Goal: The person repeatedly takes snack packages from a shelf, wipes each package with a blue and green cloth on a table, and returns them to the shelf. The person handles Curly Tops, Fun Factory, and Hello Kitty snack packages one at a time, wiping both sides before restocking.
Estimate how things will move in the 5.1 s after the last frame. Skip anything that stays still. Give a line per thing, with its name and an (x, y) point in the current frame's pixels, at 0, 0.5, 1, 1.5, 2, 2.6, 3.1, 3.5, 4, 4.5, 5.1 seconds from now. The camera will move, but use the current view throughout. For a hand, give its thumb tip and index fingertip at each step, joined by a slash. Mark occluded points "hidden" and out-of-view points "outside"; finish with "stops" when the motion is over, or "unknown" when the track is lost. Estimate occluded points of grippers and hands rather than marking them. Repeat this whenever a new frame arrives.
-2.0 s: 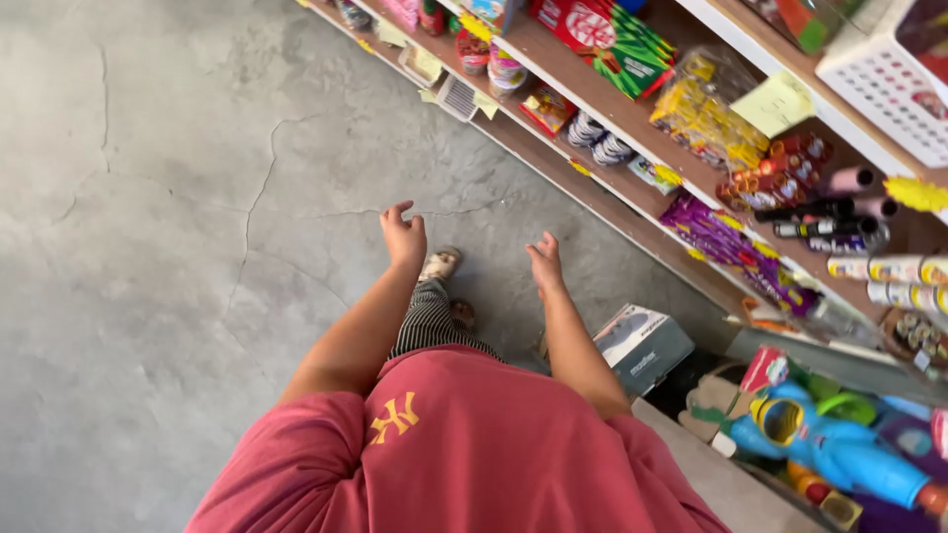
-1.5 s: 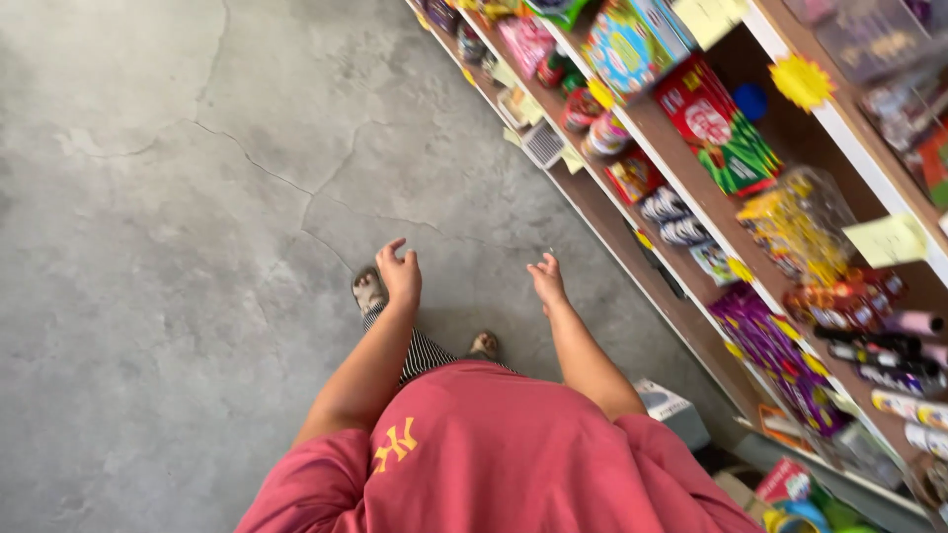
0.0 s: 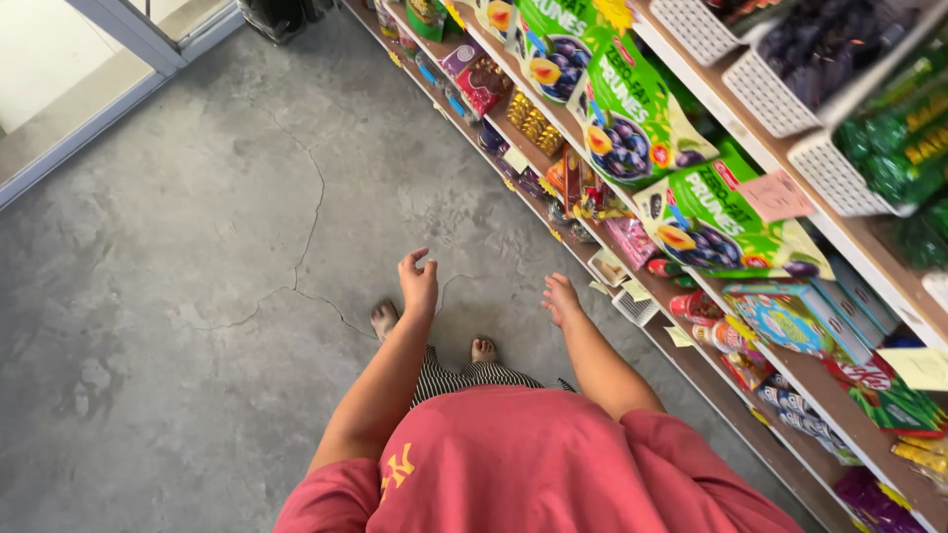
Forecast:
Curly Tops snack bag: (477, 78) (477, 78) (477, 78) (477, 78) (448, 60) (436, 43) (395, 119) (542, 130) (614, 349) (681, 473) outside
left hand: (432, 259)/(427, 250) (383, 137)/(381, 128) (380, 64)/(377, 58) (407, 16)/(399, 11) (420, 46)/(410, 50) (393, 41)/(401, 62) (367, 109)/(380, 125) (495, 75)/(526, 125) (614, 312)/(643, 319) (686, 446)/(722, 461) outside
right hand: (546, 277)/(552, 272) (496, 201)/(500, 204) (459, 126)/(469, 137) (459, 66)/(472, 83) (459, 81)/(473, 89) (441, 78)/(440, 70) (414, 150)/(415, 141) (537, 185)/(547, 171) (545, 413)/(562, 397) (653, 513)/(665, 517) outside

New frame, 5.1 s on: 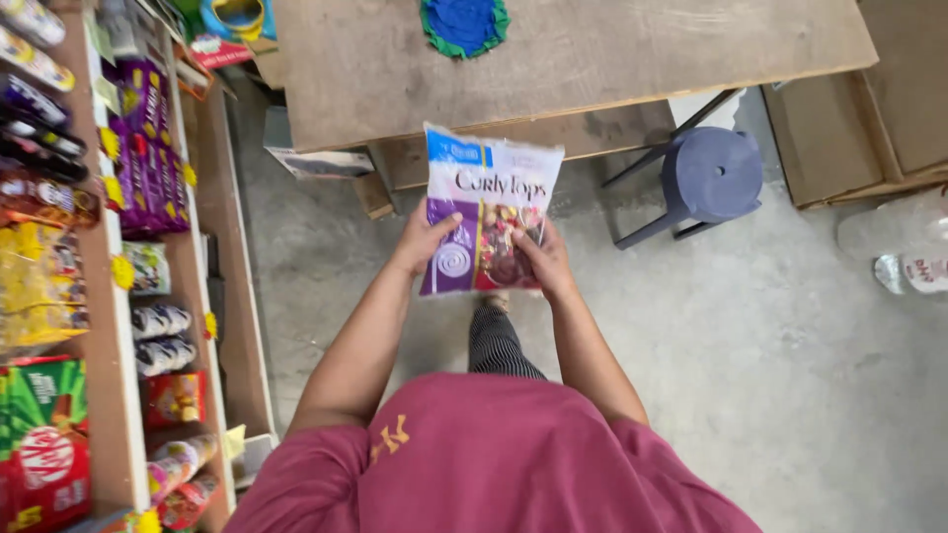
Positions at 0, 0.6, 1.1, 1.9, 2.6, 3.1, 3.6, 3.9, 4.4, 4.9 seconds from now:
Curly Tops snack bag: (486, 213) (413, 23) (388, 25) outside (382, 11) (392, 28) (402, 43) (420, 61) (402, 56) (399, 47)
blue and green cloth: (464, 21) (464, 21) (465, 21) (384, 93) (367, 91) (431, 36) (433, 15) (354, 118) outside (375, 90)
left hand: (459, 217)/(452, 197) (393, 76)/(380, 72) (370, 70)/(361, 73) (353, 62)/(353, 56) (349, 88)/(356, 80) (376, 70)/(377, 78) (362, 69)/(355, 57) (343, 108)/(342, 105) (360, 110)/(359, 115) (352, 104)/(351, 109)
right hand: (516, 233)/(520, 218) (451, 60)/(450, 35) (444, 24)/outside (366, 75)/(347, 34) (346, 66)/(330, 44) (415, 6)/outside outside (347, 80)/(339, 73) outside (370, 62)/(363, 51)

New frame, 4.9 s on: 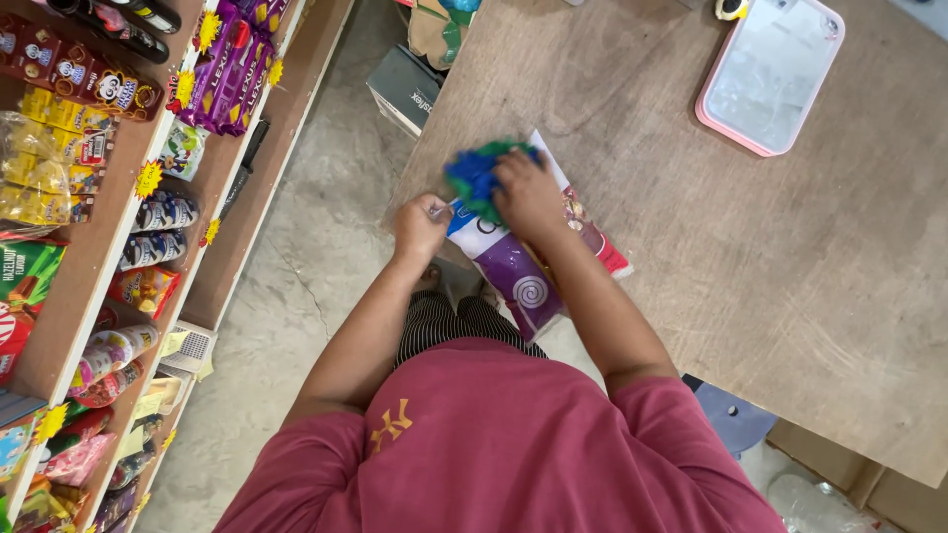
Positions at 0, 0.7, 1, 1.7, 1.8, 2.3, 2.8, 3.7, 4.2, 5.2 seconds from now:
Curly Tops snack bag: (530, 244) (527, 247) (541, 236) (522, 197) (521, 197) (517, 194) (526, 194) (533, 195) (521, 195) (524, 191)
blue and green cloth: (487, 178) (519, 153) (458, 215) (602, 199) (538, 223) (543, 164) (563, 158) (496, 185) (571, 142) (619, 194)
left hand: (449, 208)/(445, 209) (450, 201)/(447, 204) (443, 190)/(448, 186) (476, 142)/(440, 108) (480, 183)/(451, 155) (484, 204)/(471, 178) (475, 197)/(473, 197) (463, 179)/(467, 179) (463, 182)/(461, 186) (475, 173)/(463, 181)
right hand: (495, 193)/(496, 174) (517, 169)/(525, 148) (466, 237)/(465, 202) (604, 209)/(614, 187) (530, 243)/(540, 222) (525, 178)/(532, 137) (554, 158)/(569, 131) (481, 192)/(484, 151) (555, 142)/(572, 111) (620, 196)/(615, 184)

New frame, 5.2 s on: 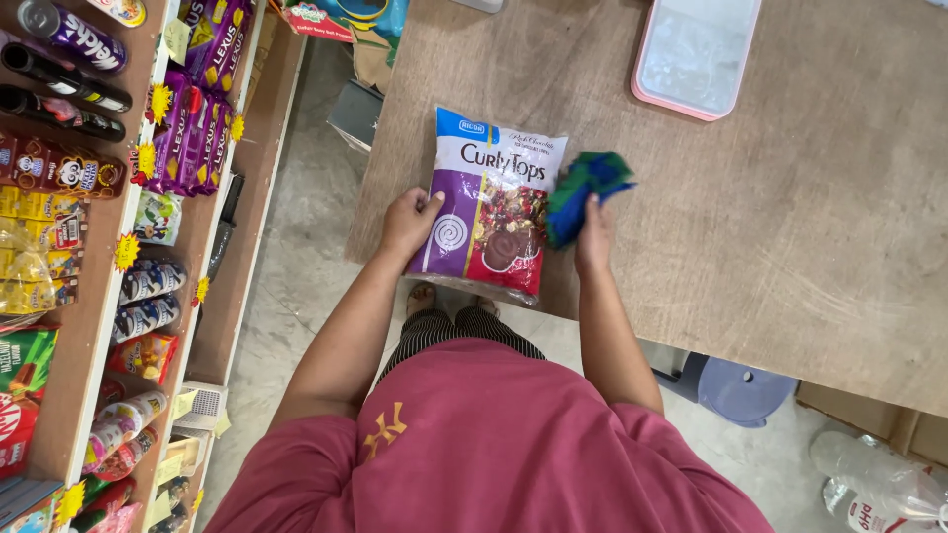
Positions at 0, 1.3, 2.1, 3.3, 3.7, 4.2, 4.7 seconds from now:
Curly Tops snack bag: (489, 204) (521, 219) (525, 199) (520, 208) (524, 212) (522, 219) (508, 281)
blue and green cloth: (584, 192) (556, 224) (489, 226) (536, 236) (533, 270) (632, 242) (658, 288)
left hand: (437, 194)/(427, 204) (474, 202)/(454, 176) (482, 232)/(472, 196) (483, 224)/(464, 192) (484, 221)/(461, 193) (484, 206)/(470, 209) (524, 272)/(535, 265)
right hand: (584, 194)/(579, 182) (574, 228)/(590, 196) (489, 228)/(486, 187) (526, 240)/(545, 205) (524, 290)/(532, 257) (622, 246)/(642, 221) (536, 318)/(543, 266)

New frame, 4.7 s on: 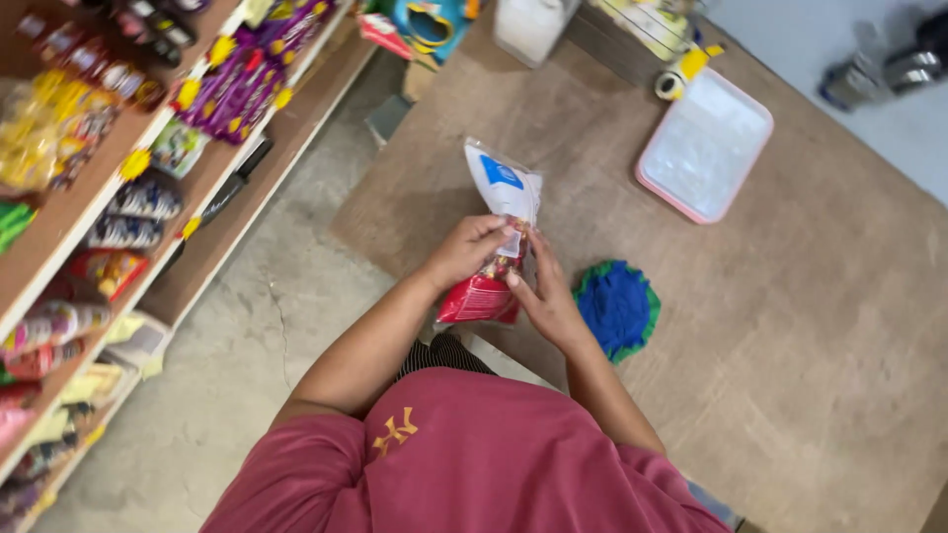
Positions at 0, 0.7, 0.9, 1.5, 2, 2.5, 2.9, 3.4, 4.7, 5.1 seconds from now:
Curly Tops snack bag: (493, 237) (233, 526) outside outside outside outside outside outside outside outside
left hand: (510, 232)/(522, 233) (358, 425)/(356, 421) (304, 489)/(300, 484) outside outside outside outside outside outside outside
right hand: (509, 277)/(529, 232) (376, 434)/(356, 400) (323, 466)/(309, 451) outside outside outside outside outside outside outside

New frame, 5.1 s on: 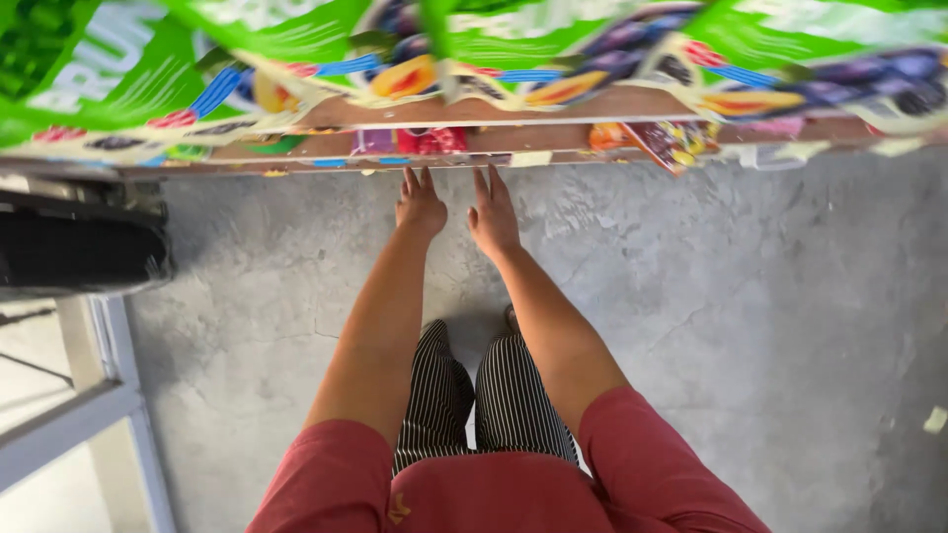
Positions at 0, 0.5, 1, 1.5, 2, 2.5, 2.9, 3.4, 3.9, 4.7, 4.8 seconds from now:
orange-yellow Fun Factory snack packs: (655, 142) (655, 142) (655, 142) (485, 149) (512, 150) (515, 152) (508, 162) (501, 186) (493, 197) (558, 386) (590, 423)
left hand: (437, 205)/(418, 165) (446, 203)/(428, 197) (408, 202)/(406, 201) (422, 182)/(419, 177) (443, 130)/(455, 131) (474, 160)/(466, 126) (469, 143)/(453, 137) (464, 175)/(468, 169) (464, 189)/(464, 190) (535, 410)/(535, 382) (563, 451)/(566, 419)
right hand: (471, 210)/(476, 165) (526, 224)/(544, 215) (501, 191)/(509, 184) (518, 143)/(538, 114) (575, 142)/(565, 128) (575, 105)/(584, 92) (560, 116)/(570, 117) (556, 168)/(552, 156) (527, 174)/(531, 165) (591, 431)/(594, 408) (615, 479)/(617, 457)

